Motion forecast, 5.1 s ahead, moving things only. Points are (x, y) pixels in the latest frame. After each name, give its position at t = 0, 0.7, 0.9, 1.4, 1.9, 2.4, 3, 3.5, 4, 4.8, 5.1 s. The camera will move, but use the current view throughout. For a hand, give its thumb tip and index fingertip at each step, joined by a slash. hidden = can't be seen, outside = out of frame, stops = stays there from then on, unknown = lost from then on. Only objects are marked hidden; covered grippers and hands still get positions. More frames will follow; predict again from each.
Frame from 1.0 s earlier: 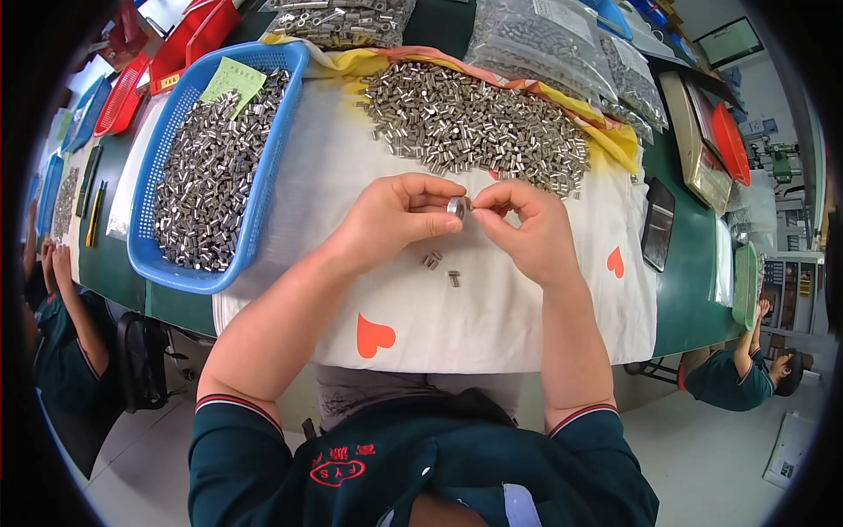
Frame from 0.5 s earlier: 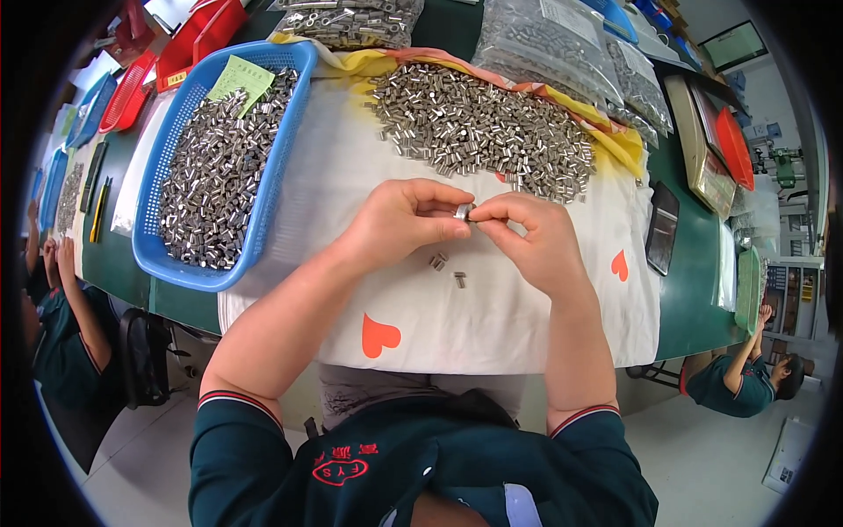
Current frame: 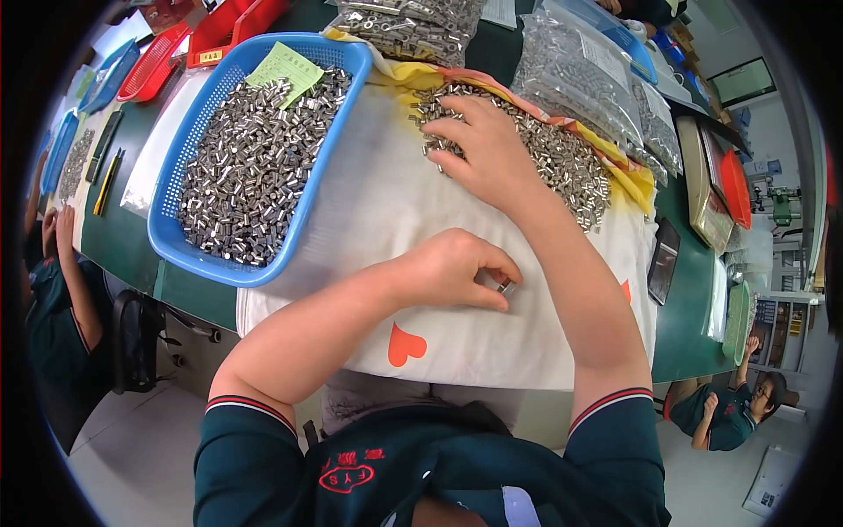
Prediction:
round metal ring gauge: (503, 285) (501, 322) (503, 317) (495, 238) (494, 241) (494, 270) (498, 311) (498, 301) (498, 252) (474, 242) (486, 251)
small metal sleeve: hidden hidden (550, 167) (506, 244) (504, 245) hidden hidden hidden hidden hidden hidden
small metal sleeve: hidden hidden hidden hidden hidden hidden hidden hidden (530, 227) (491, 251) (498, 258)
left hand: (500, 306)/(511, 279) (490, 340)/(509, 315) (490, 335)/(509, 313) (493, 252)/(502, 226) (492, 256)/(496, 229) (494, 291)/(502, 264) (488, 328)/(508, 304) (489, 321)/(505, 295) (496, 268)/(506, 242) (467, 254)/(479, 228) (482, 262)/(490, 234)
right hand: (437, 151)/(437, 127) (516, 176)/(520, 164) (548, 179)/(550, 167) (518, 250)/(518, 240) (511, 253)/(517, 249) (525, 255)/(525, 236) (428, 202)/(426, 183) (514, 206)/(515, 196) (536, 227)/(533, 221) (497, 259)/(502, 256) (508, 265)/(508, 255)

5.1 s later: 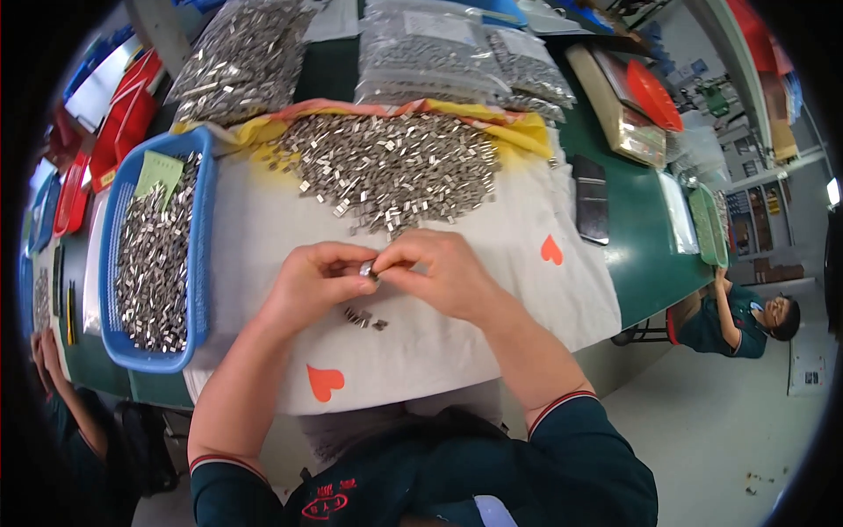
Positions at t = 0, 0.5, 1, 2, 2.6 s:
round metal ring gauge: (367, 270) (370, 273) (370, 260) (380, 283) (368, 254)
left hand: (365, 282)/(367, 252) (371, 290)/(378, 262) (372, 277)/(371, 250) (378, 305)/(383, 277) (368, 270)/(367, 243)
right hand: (387, 277)/(383, 267) (401, 255)/(397, 248) (384, 268)/(384, 264) (371, 232)/(365, 228) (380, 263)/(377, 256)

